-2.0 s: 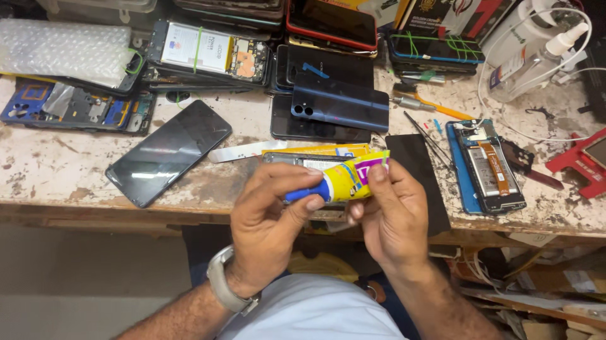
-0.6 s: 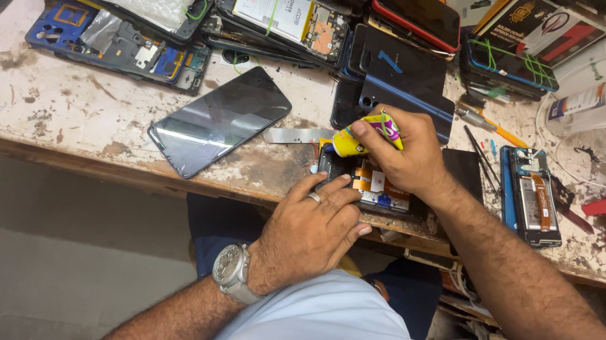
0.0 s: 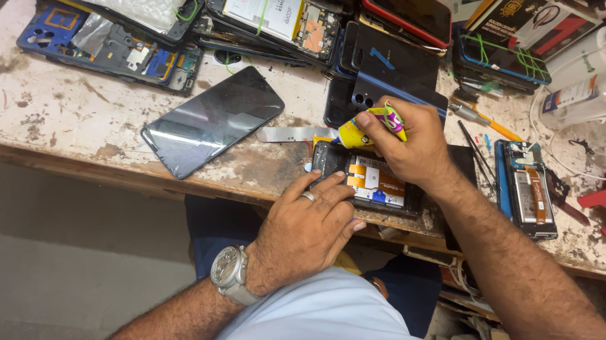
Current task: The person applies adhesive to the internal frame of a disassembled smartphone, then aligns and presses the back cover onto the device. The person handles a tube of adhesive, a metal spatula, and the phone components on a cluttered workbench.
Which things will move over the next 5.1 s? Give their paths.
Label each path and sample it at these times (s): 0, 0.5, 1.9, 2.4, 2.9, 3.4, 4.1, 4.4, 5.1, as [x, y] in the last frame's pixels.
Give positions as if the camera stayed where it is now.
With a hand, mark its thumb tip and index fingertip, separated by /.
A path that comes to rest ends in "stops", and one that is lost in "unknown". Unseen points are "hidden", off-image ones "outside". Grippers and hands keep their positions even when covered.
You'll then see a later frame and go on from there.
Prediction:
yellow adhesive tube: [367, 128] [391, 137] [454, 170] [472, 179] [477, 197] [474, 228] [453, 230] [438, 224] [381, 198]
small blue tube cap: hidden hidden [363, 233] [366, 239] [368, 244] [370, 250] [350, 252] [336, 259] [326, 254]
left hand: [358, 227]/[345, 213] [362, 227]/[350, 214] [372, 238]/[363, 226] [375, 245]/[367, 233] [378, 251]/[366, 239] [381, 255]/[369, 244] [362, 258]/[346, 249] [350, 267]/[335, 254] [341, 263]/[324, 249]
right hand: [360, 117]/[371, 131] [384, 126]/[392, 140] [450, 160]/[456, 171] [471, 169]/[472, 181] [476, 187]/[478, 196] [473, 218]/[479, 227] [452, 222]/[454, 226] [435, 216]/[440, 218] [373, 189]/[384, 193]

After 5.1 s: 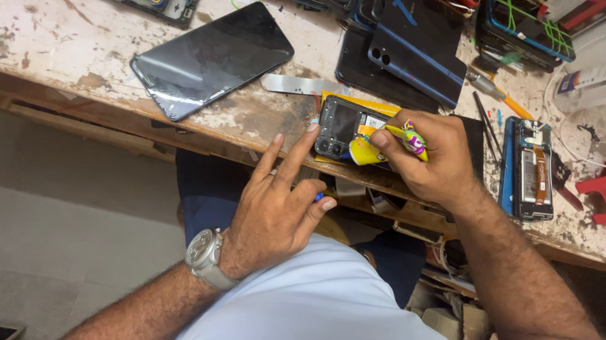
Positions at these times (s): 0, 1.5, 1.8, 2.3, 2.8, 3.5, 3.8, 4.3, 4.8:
yellow adhesive tube: [381, 146] [358, 76] [385, 106] [478, 179] [480, 188] [479, 185] [482, 188] [484, 189] [514, 145]
small blue tube cap: [319, 196] [304, 182] [299, 172] [408, 156] [428, 169] [436, 169] [439, 169] [440, 171] [467, 114]
left hand: [334, 206]/[318, 191] [322, 195]/[306, 183] [315, 185]/[311, 167] [392, 158]/[400, 139] [404, 162]/[411, 149] [411, 163]/[416, 151] [412, 163]/[417, 151] [415, 171]/[423, 158] [445, 211]/[450, 114]
right hand: [374, 136]/[385, 141] [355, 65]/[362, 76] [389, 89]/[383, 99] [476, 185]/[470, 163] [482, 195]/[476, 173] [476, 192]/[471, 171] [482, 196]/[473, 179] [479, 193]/[475, 172] [498, 150]/[502, 137]

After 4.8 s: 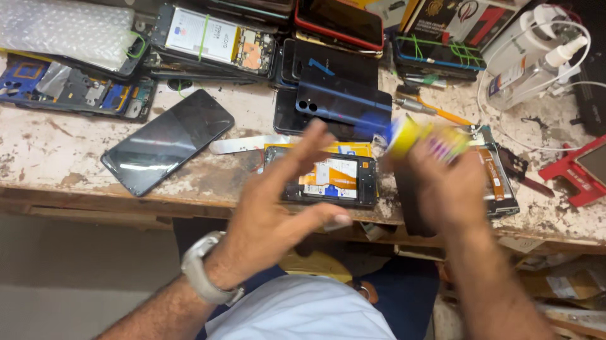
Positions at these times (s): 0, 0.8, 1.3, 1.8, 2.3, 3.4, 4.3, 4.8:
yellow adhesive tube: [422, 141] [448, 100] stops
small blue tube cap: [367, 124] hidden hidden hidden [421, 83] stops
dark blue phone back cover: [343, 101] [342, 102] [346, 94] [355, 93] [328, 161] [319, 164] [326, 169] [327, 176]
opened phone body with exposed battery: [322, 177] [322, 177] [322, 177] [322, 177] hidden hidden hidden [328, 152]
left hand: [343, 214]/[320, 127] [283, 201]/[267, 132] [288, 195]/[265, 130] [286, 195]/[259, 123] [280, 196]/[258, 120] [277, 175]/[276, 132] [299, 186]/[285, 140] [310, 172]/[305, 146]
right hand: [414, 148]/[416, 136] [365, 137]/[361, 87] [361, 131]/[357, 86] [372, 128]/[370, 75] [349, 190]/[340, 137] [325, 205]/[309, 173] [348, 185]/[347, 140] [356, 182]/[354, 150]

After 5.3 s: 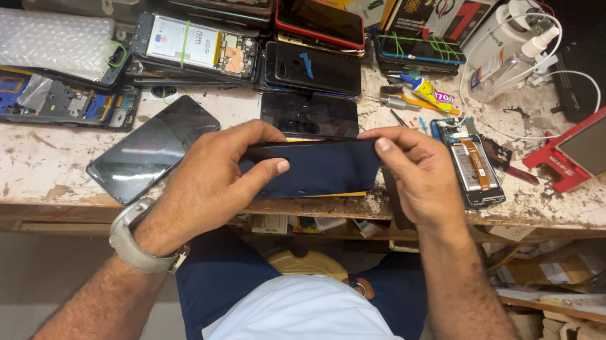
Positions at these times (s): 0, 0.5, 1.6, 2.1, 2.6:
dark blue phone back cover: [315, 170] [300, 175] [294, 139] [283, 131] [271, 131]
opened phone body with exposed battery: [312, 144] [296, 148] hidden hidden hidden
left hand: [283, 163]/[277, 143] [268, 171]/[263, 153] [291, 144]/[292, 126] [284, 136]/[279, 117] [272, 141]/[268, 129]
right hand: [381, 143]/[367, 136] [355, 146]/[349, 131] [317, 156]/[315, 136] [311, 167]/[312, 154] [312, 163]/[316, 154]

